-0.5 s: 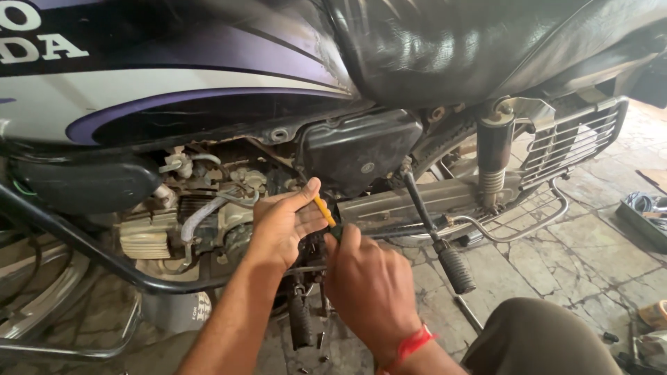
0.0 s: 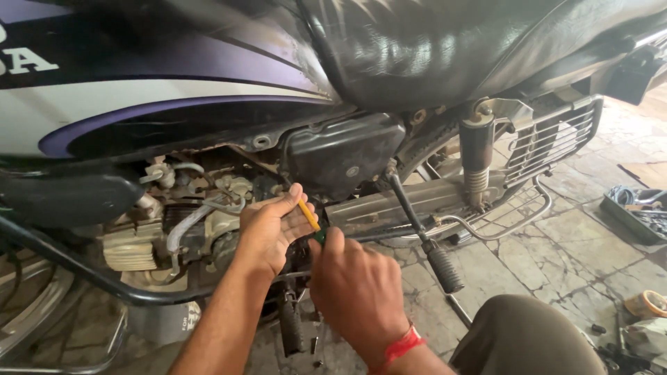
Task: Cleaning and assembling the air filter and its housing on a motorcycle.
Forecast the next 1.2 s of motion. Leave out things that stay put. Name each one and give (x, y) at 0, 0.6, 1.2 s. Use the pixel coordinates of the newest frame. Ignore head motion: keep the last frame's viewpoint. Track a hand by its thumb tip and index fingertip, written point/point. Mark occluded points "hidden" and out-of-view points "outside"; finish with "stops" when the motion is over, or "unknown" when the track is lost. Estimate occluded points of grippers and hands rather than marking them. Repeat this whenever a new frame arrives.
left hand: (298, 188)/(303, 197) (294, 184)/(294, 193) (342, 250)/(344, 267)
right hand: (318, 229)/(320, 256) (319, 251)/(324, 232) (343, 224)/(326, 239)

